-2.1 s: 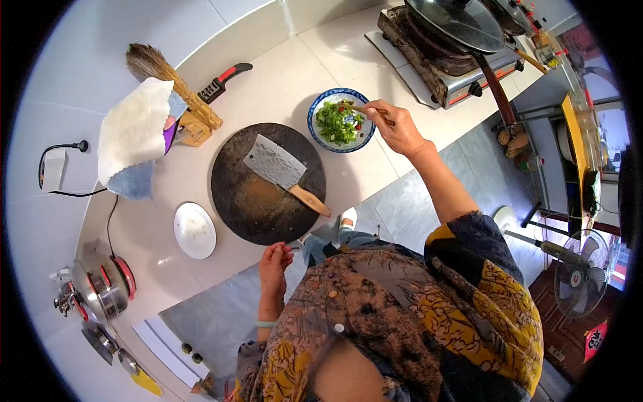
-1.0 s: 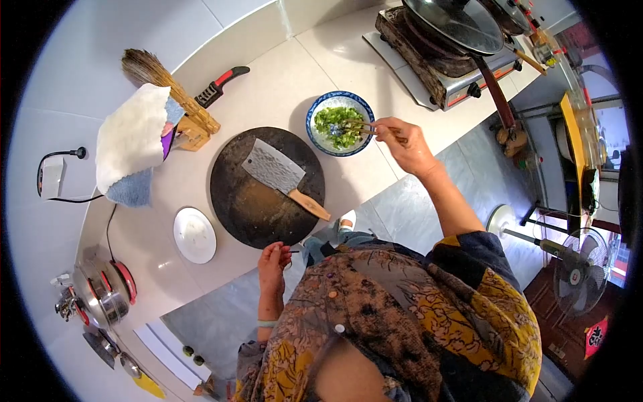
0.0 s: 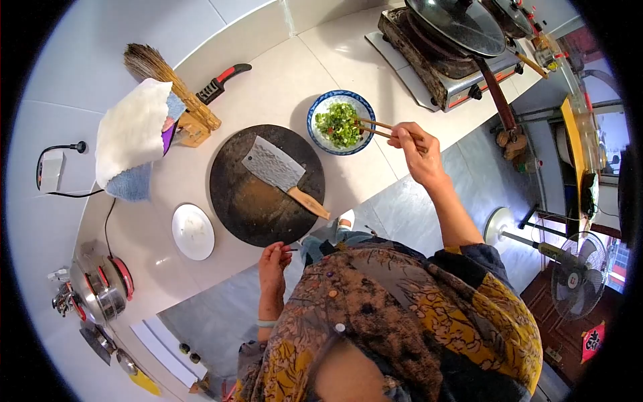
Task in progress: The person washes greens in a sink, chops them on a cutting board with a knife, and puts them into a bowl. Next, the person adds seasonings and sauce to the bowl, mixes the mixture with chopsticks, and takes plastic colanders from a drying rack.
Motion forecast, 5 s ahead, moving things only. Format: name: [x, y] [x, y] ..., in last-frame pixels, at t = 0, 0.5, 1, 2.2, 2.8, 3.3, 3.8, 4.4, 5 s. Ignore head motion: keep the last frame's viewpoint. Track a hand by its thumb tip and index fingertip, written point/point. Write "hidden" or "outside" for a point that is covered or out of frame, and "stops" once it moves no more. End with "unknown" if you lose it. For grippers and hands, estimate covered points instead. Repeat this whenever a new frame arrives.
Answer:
pair of wooden chopsticks: [388, 132] [373, 144] [377, 116] [373, 129] [388, 133] [380, 132] [371, 130] [405, 146] [420, 153]
left hand: [277, 246]/[282, 243] [279, 241]/[285, 239] [278, 243]/[283, 241] [279, 246]/[284, 243] [277, 245]/[283, 242] [279, 244]/[283, 241] [279, 245]/[284, 243] [284, 242]/[288, 240] [288, 239]/[292, 237]
right hand: [399, 130]/[393, 132] [375, 146]/[371, 144] [383, 119]/[380, 119] [376, 127]/[372, 127] [398, 128]/[390, 132] [385, 131]/[381, 131] [376, 138]/[373, 133] [436, 147]/[425, 147] [451, 156]/[441, 155]

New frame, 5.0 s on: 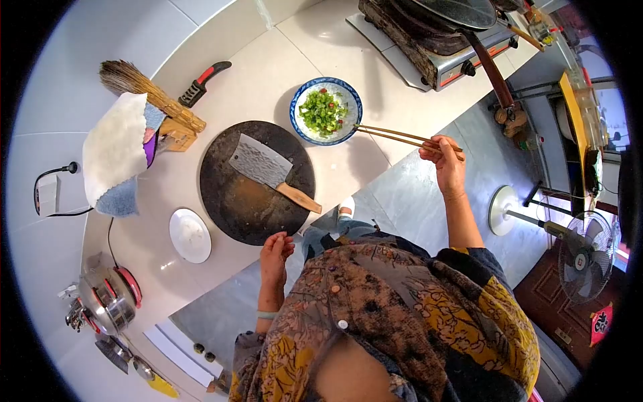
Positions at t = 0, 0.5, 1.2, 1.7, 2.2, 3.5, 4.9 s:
pair of wooden chopsticks: [408, 139] [409, 134] [380, 137] [385, 133] [306, 102] [296, 195] hidden
left hand: [280, 237]/[284, 234] [281, 235]/[285, 232] [278, 239]/[283, 237] [276, 247]/[282, 244] [280, 246]/[285, 242] [234, 350]/[239, 349] [221, 386]/[224, 385]
right hand: [444, 140]/[434, 139] [449, 136]/[438, 134] [412, 135]/[404, 134] [422, 134]/[415, 137] [348, 119]/[339, 110] [326, 269]/[311, 266] [158, 348]/[158, 344]

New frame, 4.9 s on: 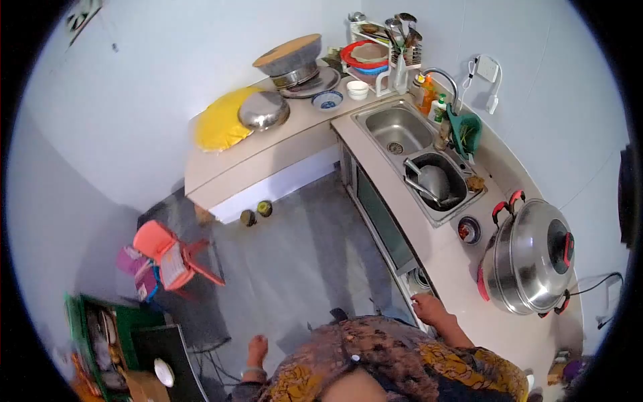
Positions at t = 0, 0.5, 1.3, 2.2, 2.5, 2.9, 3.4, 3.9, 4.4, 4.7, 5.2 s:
large red plastic colander: [364, 55] [364, 55] [364, 55] [364, 51] [353, 46] [345, 56] [329, 66] [326, 68] [341, 72] [359, 83] [400, 149]
small pale green scalloped colander: [370, 52] [370, 52] [364, 47] [351, 42] [342, 45] [364, 68] [356, 48] [366, 50] stops
left hand: [267, 339]/[265, 339] [286, 208]/[285, 205] [337, 62]/[340, 65] [348, 55]/[351, 58] [339, 49]/[344, 51] [322, 61]/[326, 63] [302, 70]/[305, 74] [298, 73]/[301, 77] [308, 77]/[313, 80] [323, 85]/[328, 87] [363, 125]/[371, 126]
right hand: [415, 306]/[414, 301] [387, 185]/[388, 185] [362, 57]/[363, 62] [356, 55]/[353, 57] [350, 60]/[346, 64] [367, 81]/[362, 88] [370, 61]/[366, 65] [371, 59]/[371, 64] [380, 101]/[381, 107] [381, 125]/[377, 132] [352, 251]/[353, 252]

